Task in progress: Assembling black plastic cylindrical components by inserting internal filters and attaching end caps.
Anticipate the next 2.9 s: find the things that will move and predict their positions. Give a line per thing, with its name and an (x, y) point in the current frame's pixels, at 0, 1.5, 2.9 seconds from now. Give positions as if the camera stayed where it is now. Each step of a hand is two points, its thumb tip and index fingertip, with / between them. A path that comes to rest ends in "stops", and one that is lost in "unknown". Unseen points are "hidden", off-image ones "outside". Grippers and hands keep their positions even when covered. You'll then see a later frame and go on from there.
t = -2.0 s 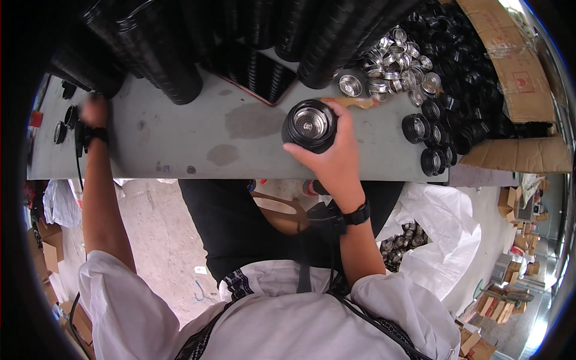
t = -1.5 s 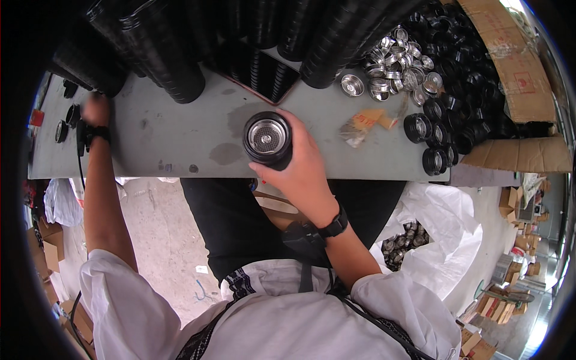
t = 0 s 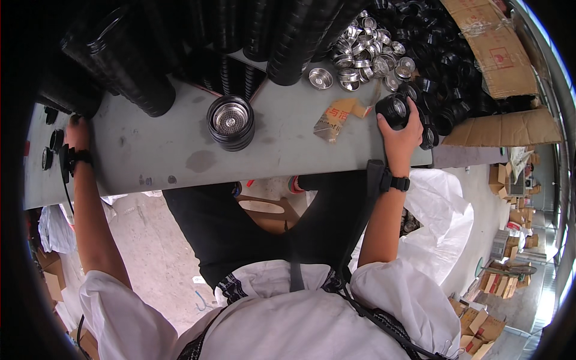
stack of black caps with filters: (393, 111) (396, 110) (255, 90)
right hand: (380, 119)/(411, 100) (405, 122)/(421, 111) (246, 145)/(287, 58)

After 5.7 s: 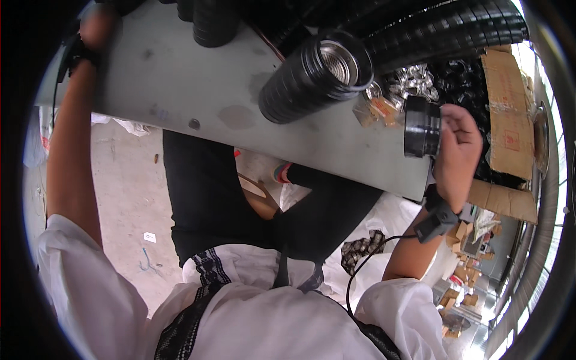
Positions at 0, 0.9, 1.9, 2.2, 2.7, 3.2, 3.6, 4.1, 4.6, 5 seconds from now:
left hand: (109, 11)/(106, 8) (103, 24)/(99, 19) (104, 43)/(94, 33) (118, 55)/(103, 41) (142, 75)/(123, 51) (147, 93)/(133, 55) (150, 115)/(169, 70) (149, 123)/(165, 71) (150, 130)/(165, 72) (149, 129)/(164, 70)
right hand: (434, 122)/(437, 109) (420, 121)/(431, 121) (410, 116)/(410, 119) (403, 115)/(402, 120) (402, 114)/(401, 114) (404, 114)/(403, 112) (409, 112)/(406, 109) (414, 117)/(411, 114) stops

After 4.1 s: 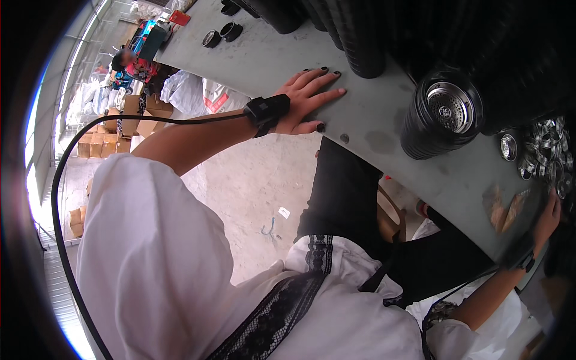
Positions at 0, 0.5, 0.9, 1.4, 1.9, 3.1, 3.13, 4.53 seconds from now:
black plastic cap: hidden hidden hidden hidden hidden (556, 236) (556, 235) (533, 213)
left hand: (322, 124)/(340, 88) (321, 129)/(340, 89) (321, 128)/(339, 88) (321, 117)/(339, 86) (311, 117)/(331, 82) (298, 75)/(298, 68) stops
right hand: (554, 192)/(553, 189) (553, 194)/(552, 190) (552, 195)/(551, 190) (552, 194)/(551, 188) (555, 197)/(549, 197) (550, 234)/(557, 239) (551, 233)/(555, 236) (520, 227)/(535, 219)

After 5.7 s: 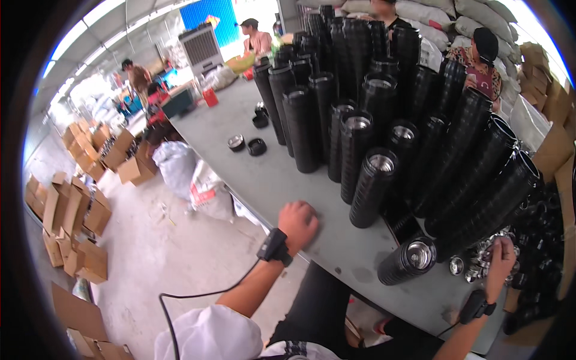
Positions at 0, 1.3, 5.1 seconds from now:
left hand: (311, 218)/(311, 215) (307, 186)/(300, 180) (297, 175)/(288, 167)
right hand: (498, 241)/(495, 242) (489, 236)/(492, 232) (490, 234)/(497, 229)

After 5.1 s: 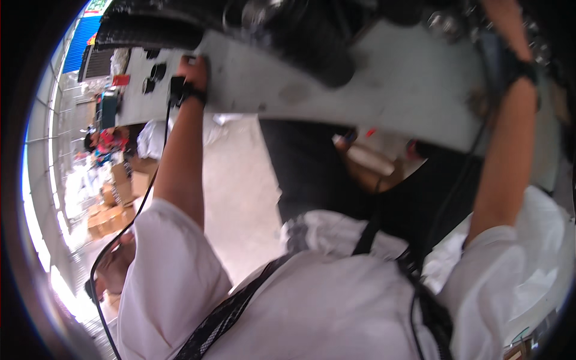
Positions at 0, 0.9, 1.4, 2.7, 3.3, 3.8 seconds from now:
black plastic cap: hidden (523, 98) (523, 98) (522, 90) (323, 171) hidden
round metal filter: hidden hidden (543, 107) (538, 118) (455, 127) (415, 167)

